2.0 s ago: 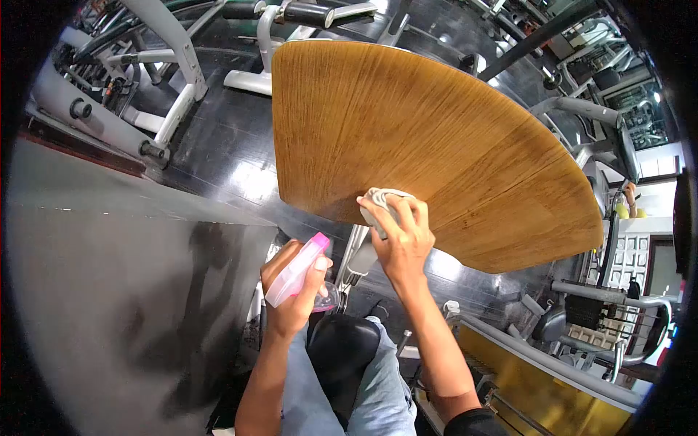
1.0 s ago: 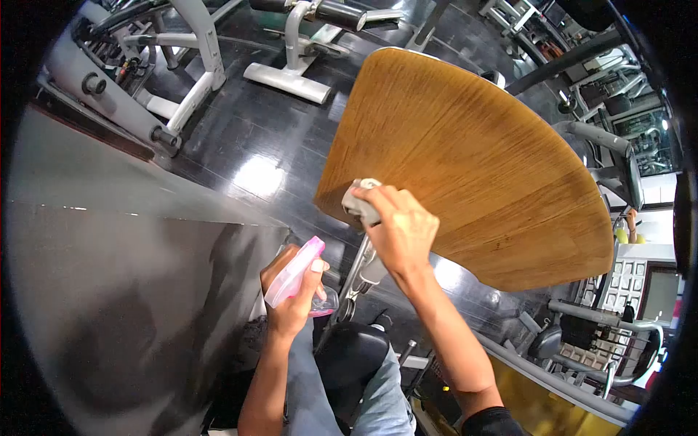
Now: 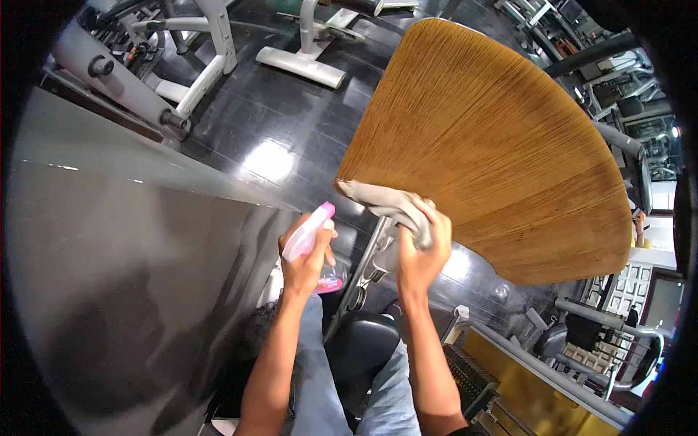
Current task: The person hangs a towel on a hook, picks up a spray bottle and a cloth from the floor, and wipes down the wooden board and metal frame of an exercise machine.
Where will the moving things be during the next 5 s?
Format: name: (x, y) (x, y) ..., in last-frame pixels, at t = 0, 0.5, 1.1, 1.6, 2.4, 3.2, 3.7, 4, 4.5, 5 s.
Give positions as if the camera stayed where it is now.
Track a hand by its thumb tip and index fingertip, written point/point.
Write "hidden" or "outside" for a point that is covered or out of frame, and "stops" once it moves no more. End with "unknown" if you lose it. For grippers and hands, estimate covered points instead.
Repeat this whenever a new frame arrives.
clear spray bottle with pink nozzle: (315, 246) (305, 251) (299, 258) (295, 266) (298, 280) (332, 280) (339, 283) (353, 278) (372, 269) (397, 270)
beige cleaning cloth: (394, 207) (365, 170) (345, 180) (371, 174) (376, 222) (427, 208) (434, 215) (407, 225) (423, 232) (451, 235)
left hand: (330, 224)/(331, 223) (313, 229)/(317, 223) (303, 237)/(310, 236) (300, 247)/(309, 252) (310, 263)/(313, 270) (349, 263)/(351, 269) (353, 268)/(354, 274) (367, 264)/(368, 269) (386, 255)/(385, 258) (413, 255)/(411, 260)
right hand: (398, 226)/(407, 205) (352, 187)/(348, 164) (345, 192)/(336, 174) (370, 188)/(376, 166) (372, 231)/(371, 213) (432, 218)/(445, 199) (437, 226)/(450, 208) (409, 245)/(412, 223) (422, 248)/(428, 229) (443, 248)/(457, 233)

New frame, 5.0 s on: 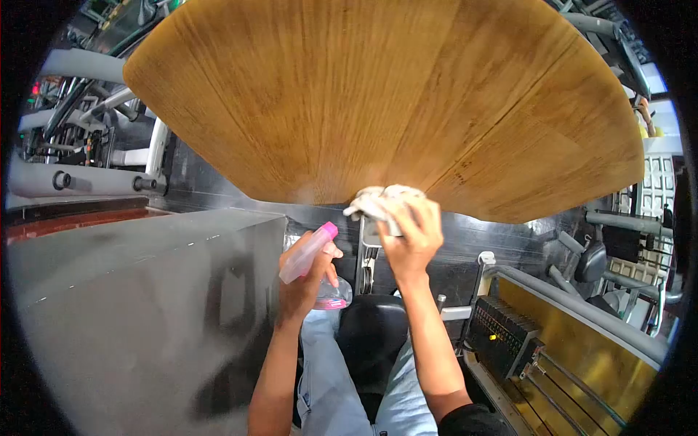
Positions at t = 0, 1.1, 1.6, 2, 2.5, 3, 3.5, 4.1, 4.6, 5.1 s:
clear spray bottle with pink nozzle: (316, 267) (370, 265) (384, 267) (397, 266) (412, 263) (442, 246) (419, 258) (436, 259) stops
beige cleaning cloth: (382, 204) (409, 219) (446, 211) (491, 207) (491, 211) (477, 272) (461, 216) (467, 224) (485, 224) (504, 220)
left hand: (329, 247)/(334, 251) (387, 247)/(385, 249) (399, 249)/(399, 249) (413, 249)/(413, 236) (429, 247)/(428, 236) (462, 230)/(453, 223) (435, 236)/(431, 237) (451, 239)/(444, 243) stops
right hand: (382, 220)/(383, 201) (410, 226)/(417, 212) (446, 216)/(462, 203) (493, 205)/(512, 195) (494, 214)/(510, 200) (488, 275)/(497, 262) (456, 219)/(472, 214) (469, 221)/(479, 220) (488, 225)/(501, 219) (503, 222)/(517, 219)

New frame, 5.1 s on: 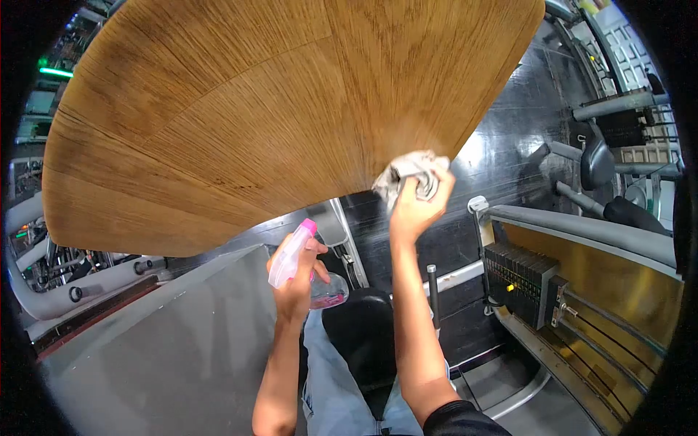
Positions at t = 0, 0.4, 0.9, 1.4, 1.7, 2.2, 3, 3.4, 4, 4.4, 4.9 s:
clear spray bottle with pink nozzle: (305, 265) (318, 269) (304, 276) (303, 265) (300, 260) (300, 264) (296, 262) (291, 265) (293, 271) (296, 270) (294, 275)
beige cleaning cloth: (411, 175) (444, 162) (394, 274) (356, 250) (340, 233) (323, 218) (333, 227) (317, 209) (331, 238) (324, 215) (339, 244)
left hand: (312, 241)/(318, 245) (328, 246)/(333, 249) (311, 257)/(310, 267) (308, 254)/(304, 258) (303, 248)/(301, 252) (304, 253)/(300, 247) (297, 249)/(297, 249) (292, 253)/(293, 249) (293, 259)/(295, 256) stops
right hand: (412, 177)/(426, 166) (453, 163)/(465, 147) (403, 273)/(403, 257) (361, 247)/(365, 235) (340, 230)/(341, 217) (328, 228)/(316, 223) (345, 235)/(333, 234) (322, 208)/(307, 204) (345, 246)/(332, 238) (328, 215)/(318, 206) (341, 239)/(341, 230)

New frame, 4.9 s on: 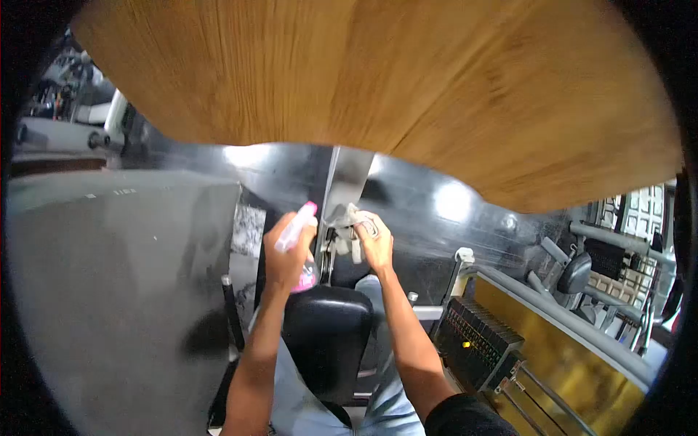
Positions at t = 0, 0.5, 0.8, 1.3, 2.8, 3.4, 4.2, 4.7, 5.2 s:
clear spray bottle with pink nozzle: (299, 243) (455, 350) hidden hidden hidden hidden hidden (608, 31) (576, 12)
beige cleaning cloth: (351, 229) (511, 287) (604, 339) (635, 318) hidden (588, 5) hidden hidden hidden
left hand: (310, 224)/(313, 220) (534, 297)/(513, 275) unknown
right hand: (358, 225)/(361, 215) (531, 269)/(527, 244) (624, 333)/(623, 286) (652, 305)/(649, 283) unknown

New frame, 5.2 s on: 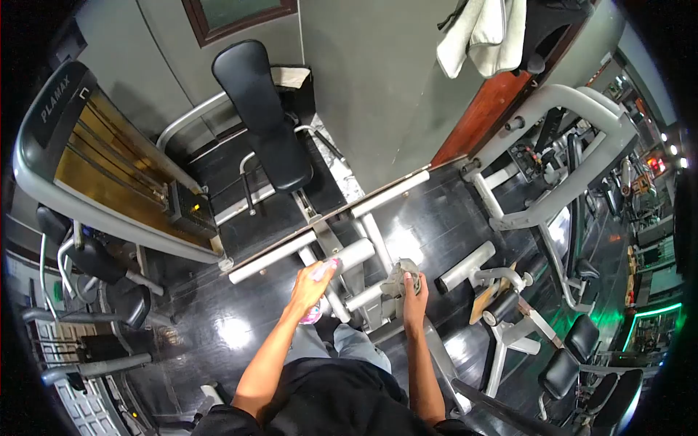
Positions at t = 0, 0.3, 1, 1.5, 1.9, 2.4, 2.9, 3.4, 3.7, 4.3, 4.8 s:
clear spray bottle with pink nozzle: (317, 289) (311, 287) (306, 279) (304, 280) (304, 279) (304, 280) (303, 278) (301, 276) (302, 276) (323, 281) (351, 265)
beige cleaning cloth: (399, 283) (388, 263) (350, 245) (338, 250) (350, 242) (362, 254) (355, 260) (360, 277) (355, 272) (351, 282) (398, 279)
left hand: (334, 268)/(329, 278) (326, 268)/(323, 274) (318, 261)/(319, 261) (314, 263)/(315, 260) (314, 262)/(317, 259) (311, 262)/(314, 257) (312, 263)/(315, 261) (316, 265)/(317, 259) (317, 264)/(319, 262) (340, 269)/(338, 269) (368, 244)/(366, 244)
right hand: (408, 275)/(405, 275) (388, 265)/(392, 256) (348, 264)/(348, 250) (323, 266)/(329, 260) (345, 263)/(343, 249) (357, 272)/(368, 264) (353, 271)/(359, 271) (347, 277)/(362, 274) (353, 271)/(372, 269) (363, 270)/(366, 266) (400, 278)/(401, 267)

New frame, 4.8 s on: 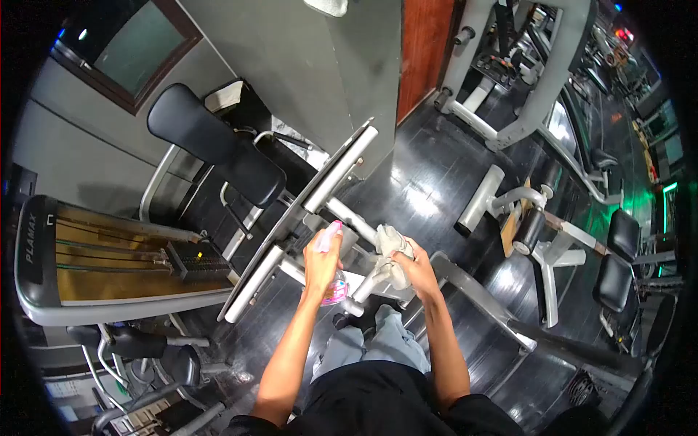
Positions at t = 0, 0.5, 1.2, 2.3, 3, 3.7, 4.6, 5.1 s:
clear spray bottle with pink nozzle: (332, 262) (332, 270) stops
beige cleaning cloth: (392, 255) (355, 213) (344, 204) (361, 214) (388, 234) (364, 215) (407, 260) (407, 257)
left hand: (339, 233)/(340, 233) (332, 237)/(332, 234) (331, 245)/(334, 244) stops
right hand: (392, 254)/(391, 240) (360, 229)/(355, 211) (342, 204)/(345, 194) (372, 227)/(372, 218) (384, 234)/(385, 229) (366, 234)/(366, 219) (408, 246)/(409, 247) (405, 264)/(409, 264)

